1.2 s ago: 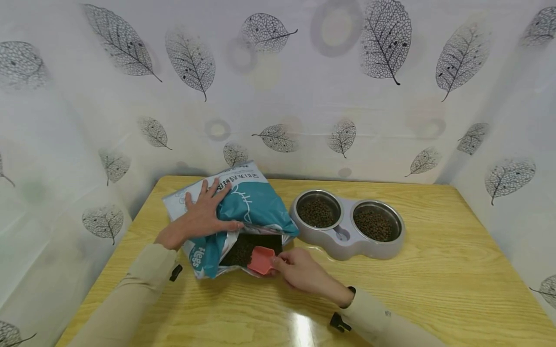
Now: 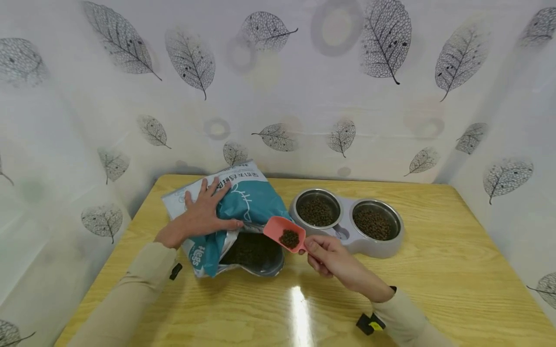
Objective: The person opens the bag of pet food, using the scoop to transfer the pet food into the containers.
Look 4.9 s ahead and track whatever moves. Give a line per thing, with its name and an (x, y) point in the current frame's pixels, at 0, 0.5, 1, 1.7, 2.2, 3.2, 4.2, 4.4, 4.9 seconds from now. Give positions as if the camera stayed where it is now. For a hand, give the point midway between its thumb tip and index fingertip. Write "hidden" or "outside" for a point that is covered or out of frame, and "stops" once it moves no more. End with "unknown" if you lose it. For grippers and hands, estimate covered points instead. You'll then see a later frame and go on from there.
teal and white pet food bag: (231, 218) (231, 218) (231, 218) (231, 218) (232, 216) (225, 207) (213, 181) stops
pink plastic scoop: (288, 237) (350, 221) (389, 220) (420, 229) (416, 227) (420, 234) stops
right hand: (304, 249) (360, 233) (396, 232) (431, 247) (402, 244) (288, 197) (247, 129) (252, 128) (240, 133)

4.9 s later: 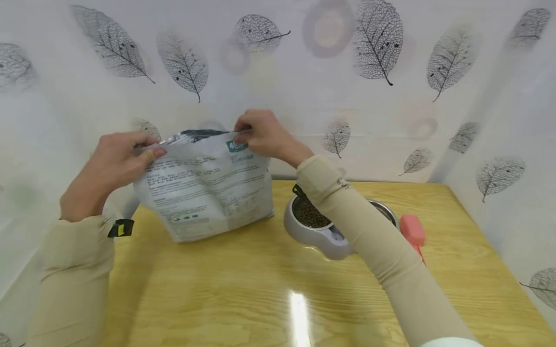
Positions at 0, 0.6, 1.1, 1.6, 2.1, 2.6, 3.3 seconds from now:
left hand: (163, 148) (174, 150) (175, 149) (180, 146) (193, 143) (193, 143) (163, 153)
right hand: (234, 136) (224, 139) (224, 138) (219, 140) (217, 136) (204, 139) (247, 132)

